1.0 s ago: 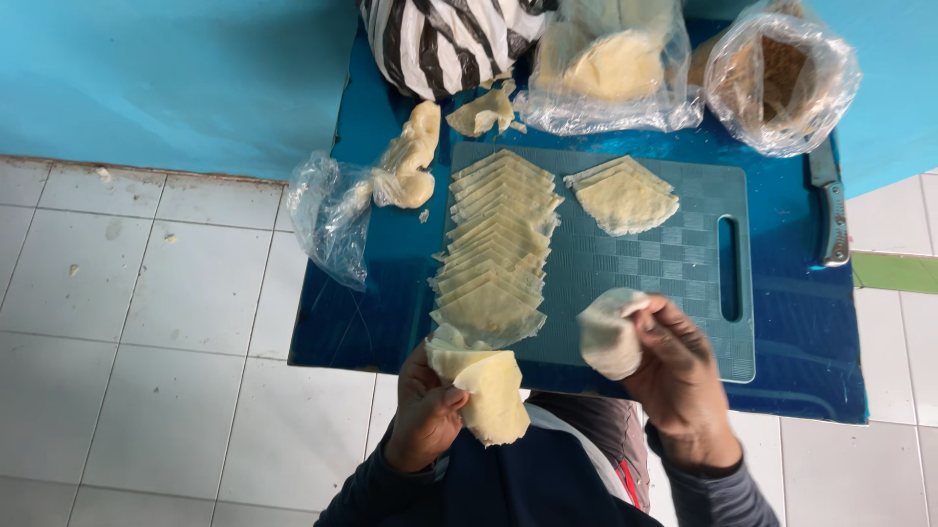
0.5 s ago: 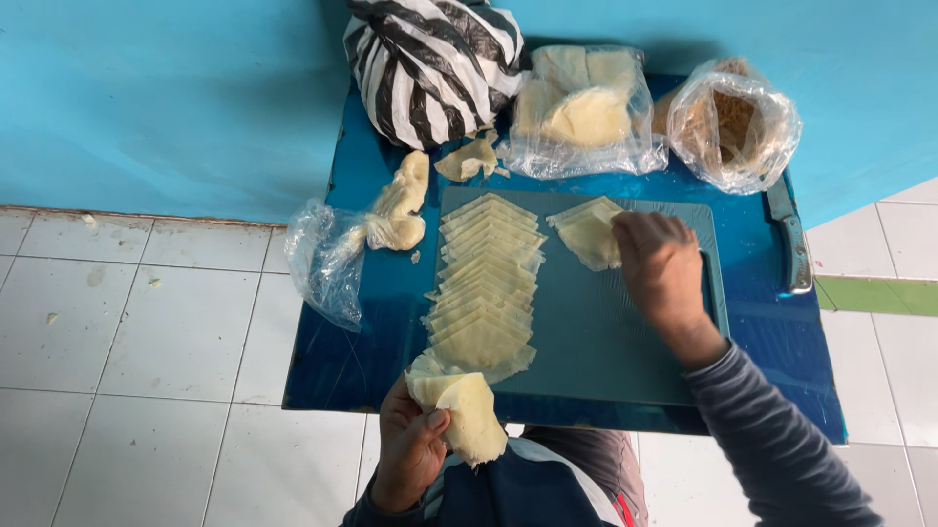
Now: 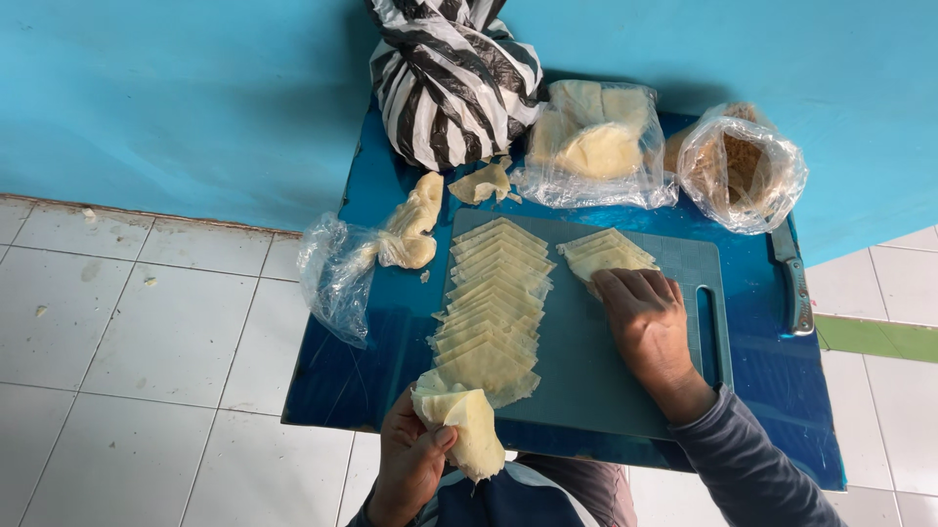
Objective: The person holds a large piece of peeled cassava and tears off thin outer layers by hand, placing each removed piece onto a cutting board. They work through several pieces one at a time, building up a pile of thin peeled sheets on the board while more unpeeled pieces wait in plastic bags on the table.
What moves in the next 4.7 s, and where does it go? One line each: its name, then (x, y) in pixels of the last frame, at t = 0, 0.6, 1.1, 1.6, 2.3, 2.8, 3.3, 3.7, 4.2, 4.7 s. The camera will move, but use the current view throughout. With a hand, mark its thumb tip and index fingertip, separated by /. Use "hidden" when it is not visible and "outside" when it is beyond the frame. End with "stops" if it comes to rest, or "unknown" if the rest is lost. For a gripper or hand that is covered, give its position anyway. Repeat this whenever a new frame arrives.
stack of thin pale yellow sheets: (465, 426) (477, 430) (509, 424) (511, 442) (472, 427) (465, 417) (468, 420) (492, 426) (517, 442) (513, 451)
thin pale yellow sheet: (601, 265) (603, 272) (619, 286) (619, 286) (619, 286) hidden hidden hidden hidden hidden
thin pale yellow sheet: hidden hidden hidden (555, 419) (683, 297) (599, 284) (601, 279) (619, 297) stops
left hand: (446, 425)/(447, 381) (464, 430)/(465, 382) (504, 436)/(505, 409) (492, 447)/(502, 412) (444, 426)/(457, 386) (436, 415)/(447, 382) (440, 418)/(449, 382) (469, 426)/(481, 390) (505, 447)/(513, 432) (517, 463)/(520, 433)
right hand: (602, 291)/(598, 273) (583, 303)/(590, 284) (516, 474)/(540, 419) (583, 408)/(567, 398) (704, 284)/(698, 278) (616, 297)/(615, 280) (606, 310)/(600, 285) (574, 374)/(579, 335) (544, 465)/(548, 435) (554, 477)/(550, 461)

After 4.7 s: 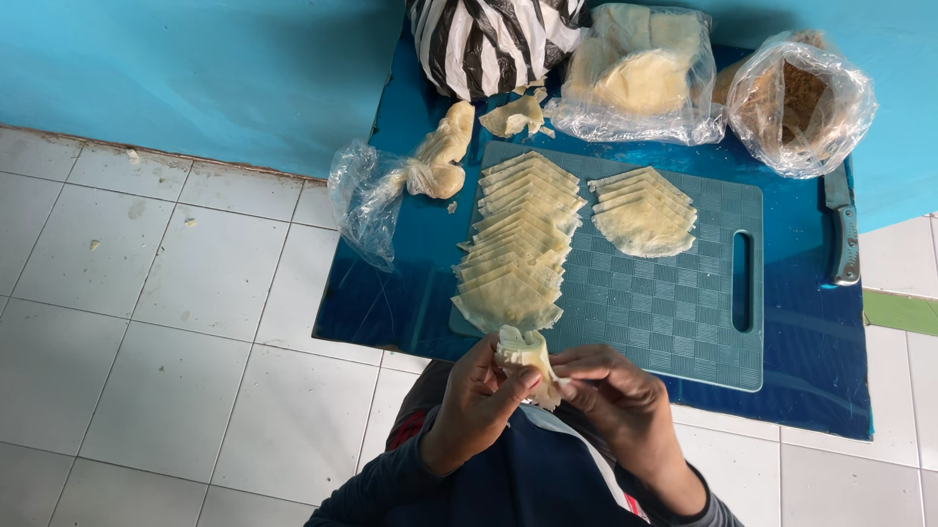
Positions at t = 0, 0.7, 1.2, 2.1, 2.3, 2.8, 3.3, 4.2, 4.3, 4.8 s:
stack of thin pale yellow sheets: (529, 365) (529, 368) (492, 356) stops
thin pale yellow sheet: hidden (625, 326) (651, 228) (637, 217) (641, 227) (641, 227) (632, 225) (622, 240) (614, 250) (614, 250)
left hand: (532, 375)/(536, 349) (490, 365)/(501, 326) (466, 352)/(475, 319) (469, 344)/(478, 319) stops
right hand: (567, 390)/(564, 375) (672, 315)/(661, 304) (678, 209)/(682, 206) (615, 252)/(624, 221) (695, 215)/(698, 197) (678, 235)/(688, 227) (661, 243)/(669, 237) (613, 288)/(620, 272) (651, 257)/(644, 253) (631, 233)/(637, 221)

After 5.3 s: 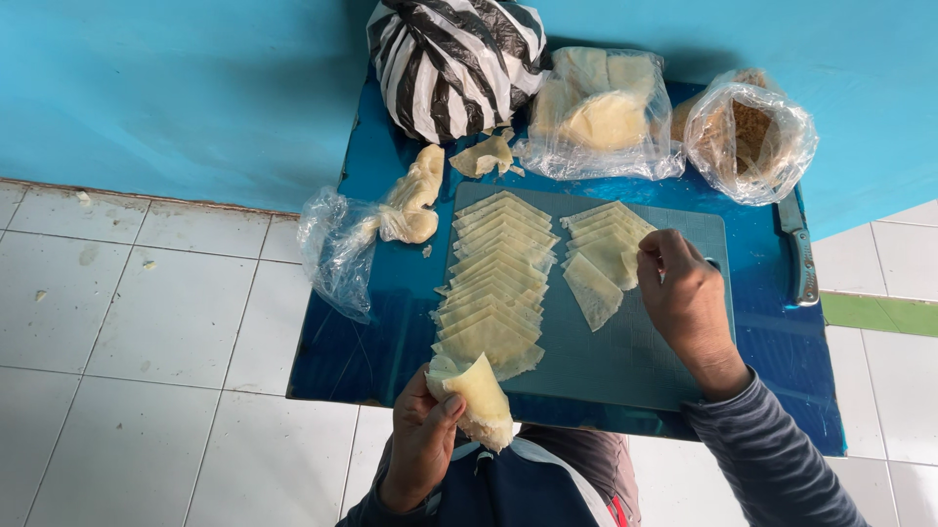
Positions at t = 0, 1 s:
right hand: (644, 254)/(649, 248) (615, 296)/(620, 286)

